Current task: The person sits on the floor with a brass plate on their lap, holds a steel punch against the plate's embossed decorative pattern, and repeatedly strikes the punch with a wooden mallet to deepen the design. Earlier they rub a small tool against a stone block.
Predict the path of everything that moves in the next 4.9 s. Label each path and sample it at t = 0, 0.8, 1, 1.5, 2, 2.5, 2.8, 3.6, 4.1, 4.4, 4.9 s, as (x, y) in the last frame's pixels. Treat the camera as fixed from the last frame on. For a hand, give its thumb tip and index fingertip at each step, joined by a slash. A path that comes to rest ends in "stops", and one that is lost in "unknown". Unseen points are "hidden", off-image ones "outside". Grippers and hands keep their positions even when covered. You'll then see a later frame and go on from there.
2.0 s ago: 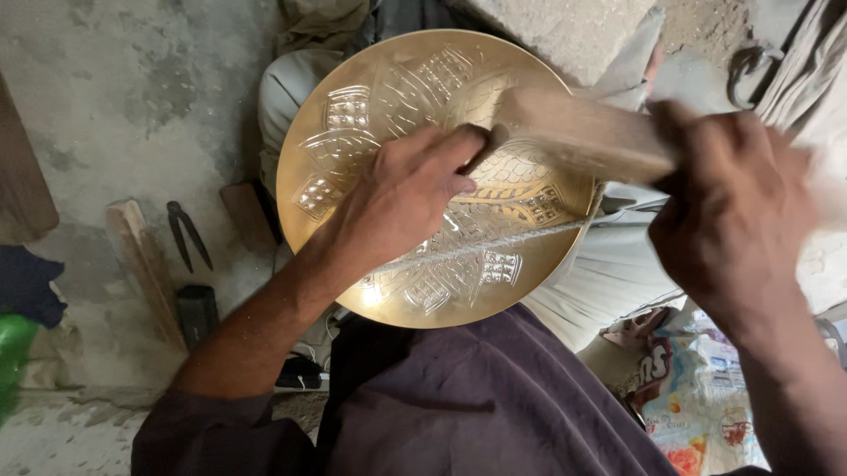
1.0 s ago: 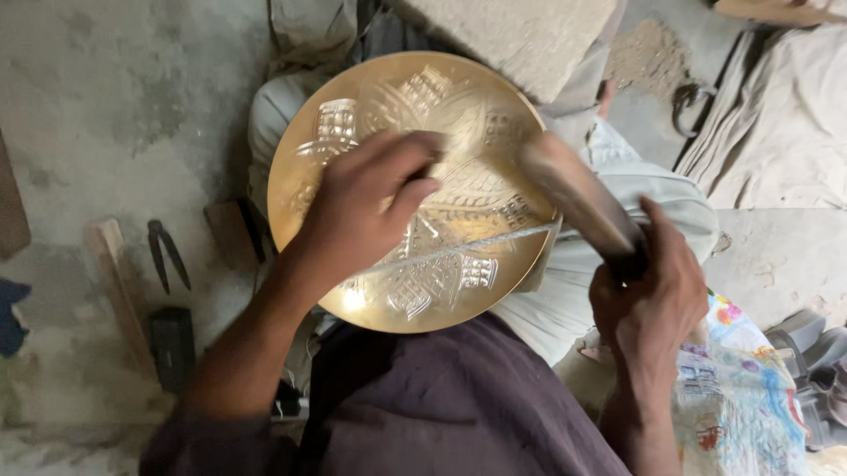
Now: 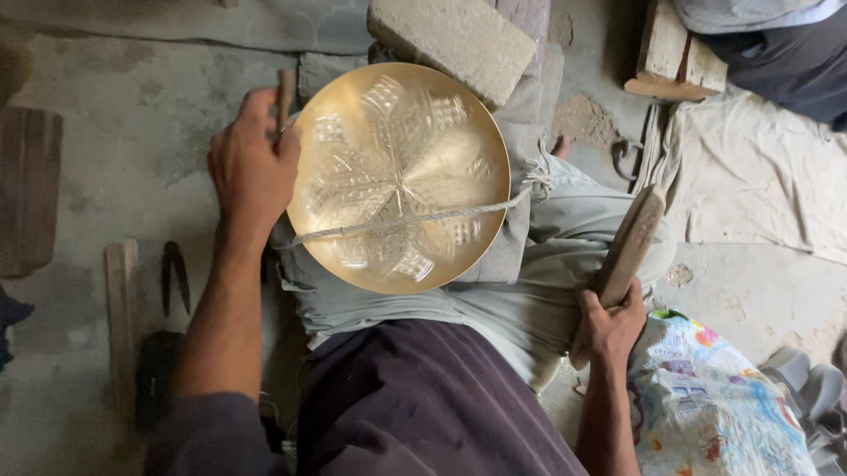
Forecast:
wooden mallet stick: (619, 271) (599, 243) (602, 203) (533, 113) (555, 135) (468, 110) (482, 147) (561, 168) (560, 180) (602, 149) (603, 152)
steel punch: (283, 103) (426, 152) (410, 164) (420, 178) (430, 183) (394, 201) (409, 199) (450, 194) stops
left hand: (298, 125)/(279, 92) (433, 175)/(425, 153) (431, 183)/(419, 165) (433, 190)/(422, 176) (436, 198)/(429, 181) (421, 210)/(406, 214) (423, 203)/(406, 198) (445, 216)/(443, 195) (447, 211)/(446, 189) stops
right hand: (587, 286)/(610, 273) (574, 262)/(588, 258) (570, 231)/(590, 212) (545, 140)/(550, 100) (569, 168)/(570, 132) (496, 87)/(478, 61) (535, 132)/(516, 103) (577, 197)/(577, 153) (578, 191)/(571, 159) (577, 199)/(576, 156) (571, 197)/(575, 166)

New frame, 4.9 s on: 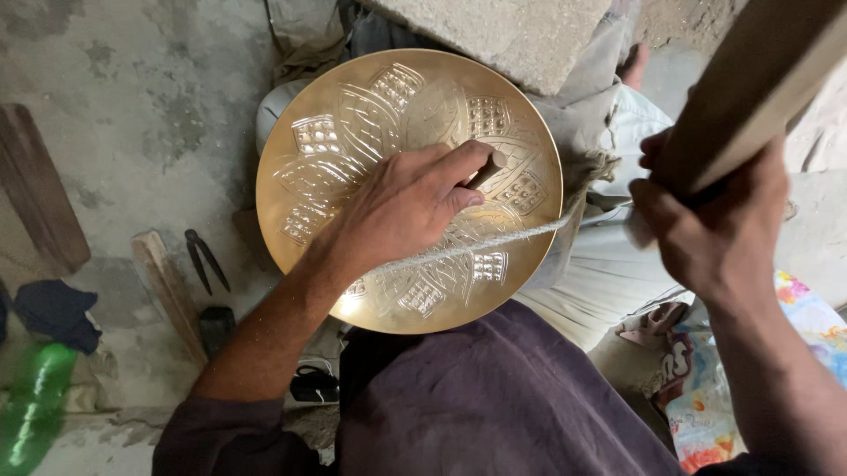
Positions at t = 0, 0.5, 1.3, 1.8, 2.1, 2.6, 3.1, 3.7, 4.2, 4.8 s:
wooden mallet stick: (728, 112) (690, 140) (648, 134) (633, 162) (653, 145) (612, 186) (647, 136) (629, 130) (618, 151) (692, 135)
steel punch: (487, 169) (491, 167) (491, 160) (482, 169) (487, 163) (479, 173) (460, 160) (457, 157) (459, 163) (462, 163)
left hand: (478, 198)/(482, 166) (478, 194)/(488, 163) (483, 191)/(487, 158) (482, 189)/(488, 154) (481, 190)/(482, 158) (479, 191)/(483, 167) (465, 188)/(464, 152) (463, 186)/(459, 152) (464, 188)/(462, 152) (466, 191)/(469, 154)
right hand: (659, 178)/(674, 137) (644, 189)/(665, 126) (653, 154)/(666, 126) (651, 175)/(657, 142) (648, 175)/(659, 141) (635, 208)/(649, 163) (648, 216)/(678, 144) (651, 170)/(655, 111) (651, 176)/(642, 117) (643, 190)/(673, 134)

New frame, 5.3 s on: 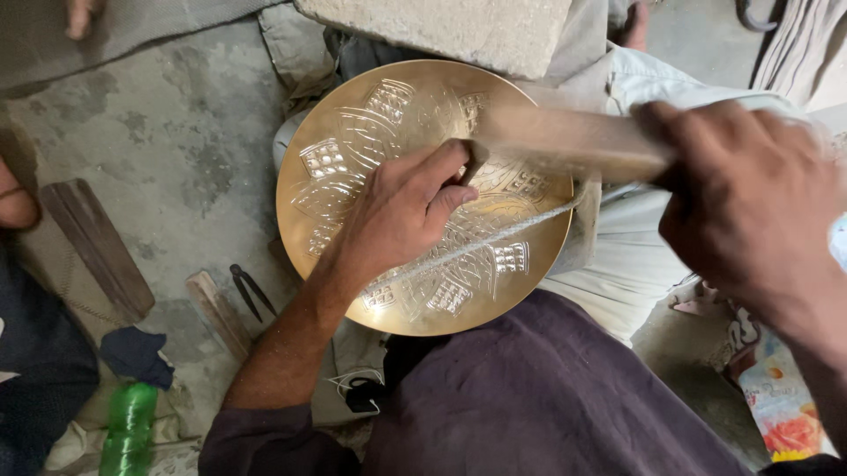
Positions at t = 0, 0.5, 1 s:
wooden mallet stick: (622, 148) (667, 133) (641, 165)
right hand: (685, 177)/(685, 114) (681, 180)/(670, 129) (670, 182)/(667, 126)

